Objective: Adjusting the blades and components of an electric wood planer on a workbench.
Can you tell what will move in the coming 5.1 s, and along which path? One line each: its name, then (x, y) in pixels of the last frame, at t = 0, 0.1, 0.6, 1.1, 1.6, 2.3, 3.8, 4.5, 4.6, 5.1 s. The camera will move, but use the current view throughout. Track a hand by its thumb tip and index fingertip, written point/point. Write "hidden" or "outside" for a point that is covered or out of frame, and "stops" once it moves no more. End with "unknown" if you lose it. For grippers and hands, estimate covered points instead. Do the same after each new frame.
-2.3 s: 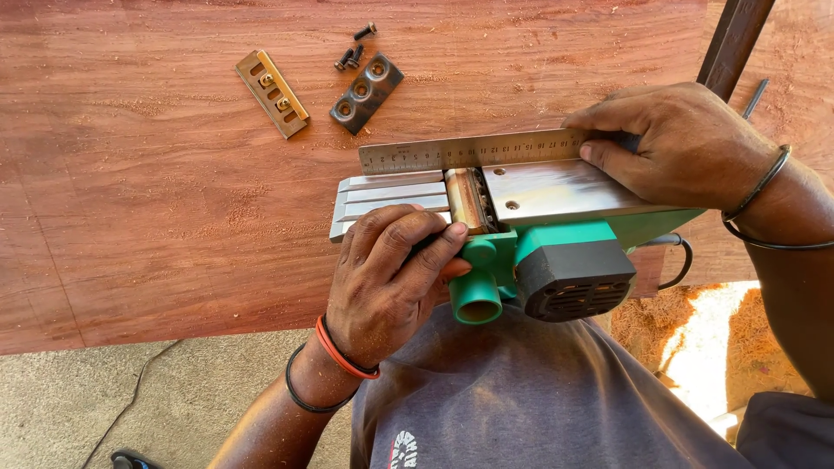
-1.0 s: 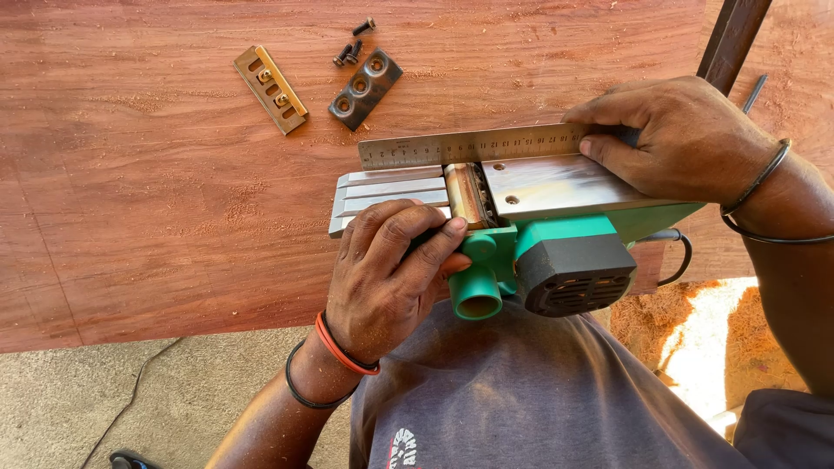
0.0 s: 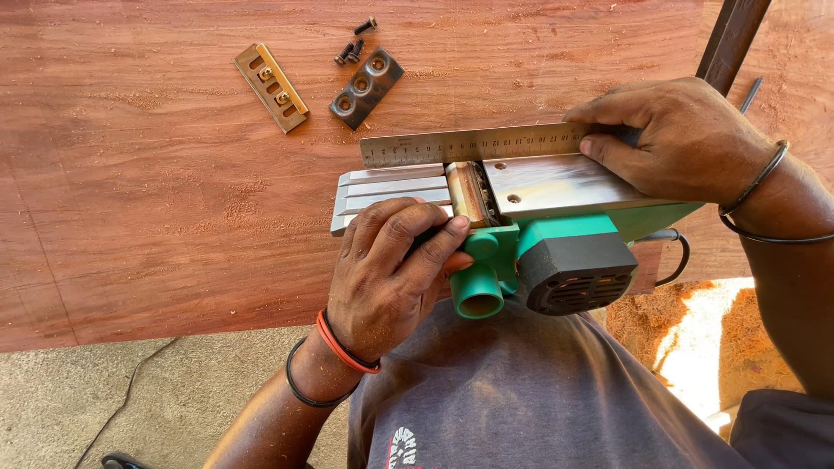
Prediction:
right hand: (588, 147)/(578, 124) (588, 147)/(578, 124) (589, 147)/(577, 124) (588, 147)/(577, 122) (587, 146)/(578, 120) (589, 145)/(579, 120) (587, 145)/(580, 118) (589, 144)/(581, 117) (589, 145)/(579, 119) (602, 148)/(595, 118)

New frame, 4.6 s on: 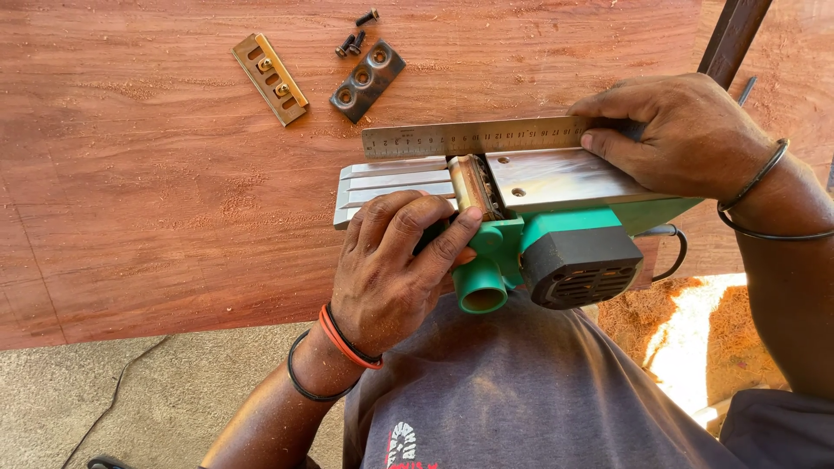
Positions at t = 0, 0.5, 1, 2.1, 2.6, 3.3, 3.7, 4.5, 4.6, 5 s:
green electric planer: (525, 214) (526, 216) (525, 213) (519, 214) (516, 213) (515, 213) stops
steel try square with black handle: (538, 133) (545, 136) (553, 168) stops
right hand: (590, 143)/(581, 116) (604, 146)/(597, 116) (620, 176)/(606, 150) (617, 176)/(605, 148) (616, 176)/(603, 147) (616, 175)/(601, 153) (613, 177)/(599, 151) (619, 179)/(605, 154) stops

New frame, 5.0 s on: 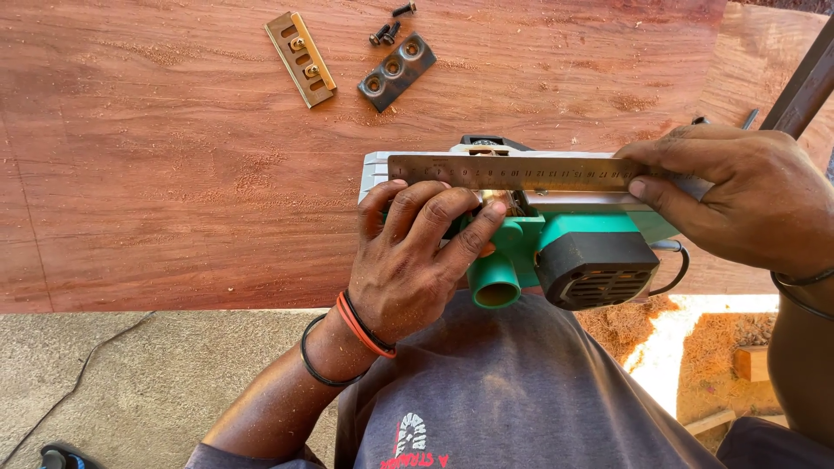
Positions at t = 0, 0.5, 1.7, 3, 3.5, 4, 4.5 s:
green electric planer: (541, 216) (540, 217) (545, 220) (547, 223) (548, 225) (549, 237) (565, 233)
steel try square with black handle: (576, 173) (575, 173) (581, 168) (587, 141) (572, 143) (578, 54) (603, 65)
left hand: (484, 249)/(503, 203) (484, 248)/(504, 202) (489, 243)/(477, 195) (482, 267)/(451, 210) (484, 261)/(475, 219) (486, 272)/(494, 226) (516, 277)/(544, 210)
right hand: (641, 186)/(630, 159) (636, 188)/(627, 162) (639, 178)/(629, 147) (638, 153)/(631, 124) (612, 152)/(602, 124) (616, 88)/(618, 59) (682, 63)/(699, 55)

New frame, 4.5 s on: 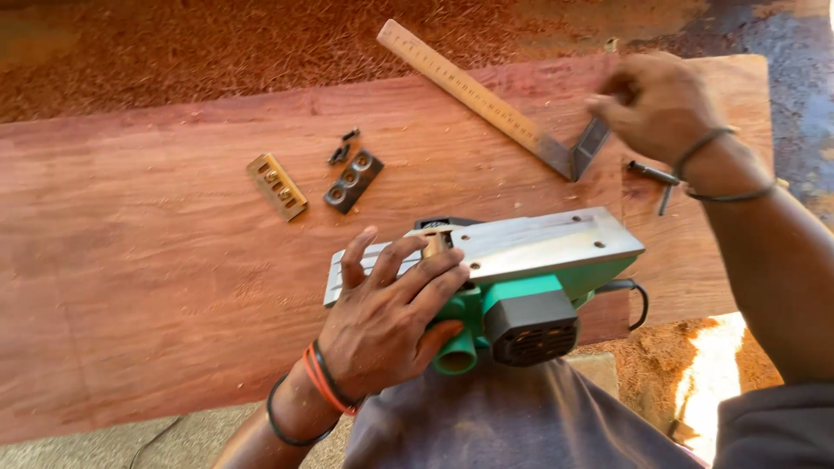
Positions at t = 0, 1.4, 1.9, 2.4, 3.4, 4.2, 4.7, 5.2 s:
steel try square with black handle: (515, 124) (471, 100) stops
T-handle socket wrench: (661, 177) (452, 202) (453, 208) (455, 210) (448, 231) (472, 217) (451, 224) (453, 231)
left hand: (456, 325)/(464, 265) (456, 329)/(446, 287) (453, 325)/(447, 284) (455, 326)/(448, 283) (451, 336)/(441, 296) (451, 335)/(447, 291) stops
right hand: (588, 107)/(604, 97) (452, 197)/(459, 184) (442, 220)/(466, 207) (446, 222)/(472, 215) (450, 236)/(464, 218) (484, 229)/(476, 213) (452, 227)/(457, 215) (445, 250)/(468, 235)

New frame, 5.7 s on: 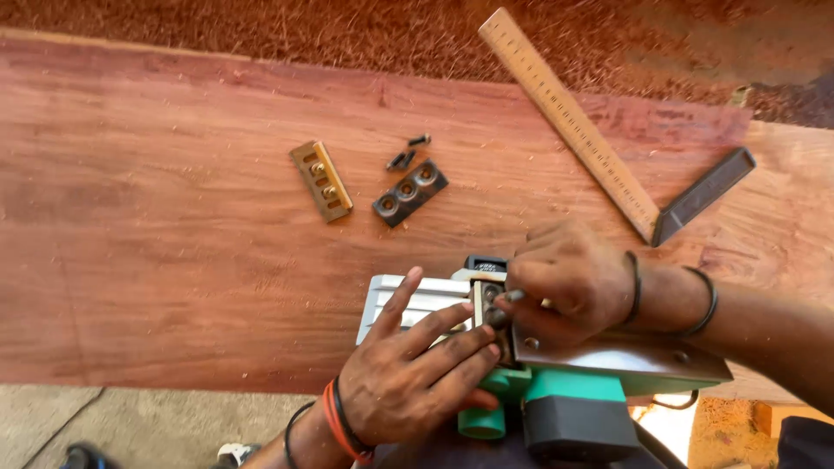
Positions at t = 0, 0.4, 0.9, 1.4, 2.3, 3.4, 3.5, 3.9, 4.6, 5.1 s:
T-handle socket wrench: (512, 300) (524, 299) (543, 329) (541, 323) (520, 329) (539, 326) (541, 326) (552, 295) (545, 176) (545, 176)
left hand: (487, 406)/(487, 358) (488, 408)/(489, 359) (488, 404)/(480, 361) (487, 401)/(481, 357) (489, 402)/(477, 357) (494, 395)/(486, 349) (494, 395)/(488, 352) (492, 395)/(486, 351) (488, 399)/(489, 339) (482, 386)/(498, 338)
right hand: (505, 307)/(540, 304) (558, 322)/(514, 325) (542, 333)/(532, 319) (507, 324)/(535, 310) (510, 346)/(527, 316) (533, 351)/(535, 318) (538, 348)/(530, 316) (556, 313)/(544, 294) (561, 198)/(584, 169) (556, 292)/(553, 267)

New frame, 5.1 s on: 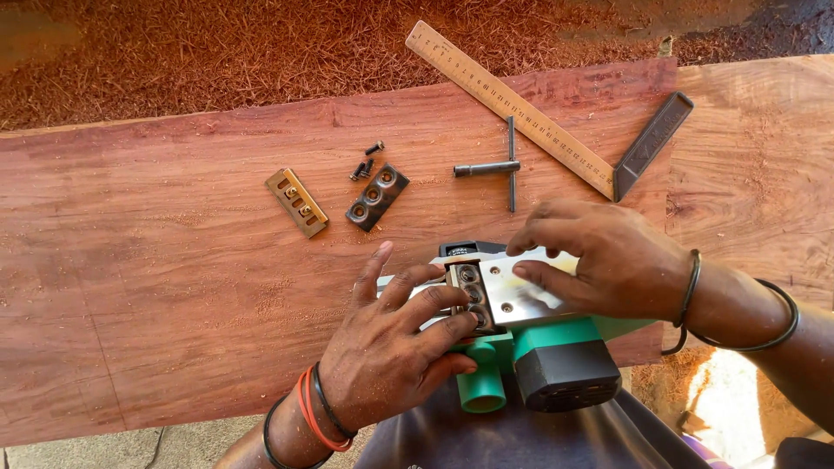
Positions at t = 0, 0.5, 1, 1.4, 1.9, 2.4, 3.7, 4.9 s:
green electric planer: (516, 323) (515, 328) (518, 336) (515, 334) (506, 333) (504, 332) (499, 335) (498, 336)
steel try square with black handle: (547, 135) (547, 135) (543, 118) (561, 141) (505, 234) (513, 240) stops
left hand: (471, 370)/(476, 322) (468, 373)/(480, 325) (470, 386)/(487, 340) (467, 374)/(458, 341) (460, 370)/(459, 335) (452, 372)/(456, 334) stops
right hand: (524, 272)/(519, 250) (551, 185)/(565, 159) (574, 170)/(597, 147) (593, 189)/(601, 173) (554, 245)/(527, 214) (563, 249)/(533, 218) (563, 247)/(541, 222) (561, 247)/(542, 223)

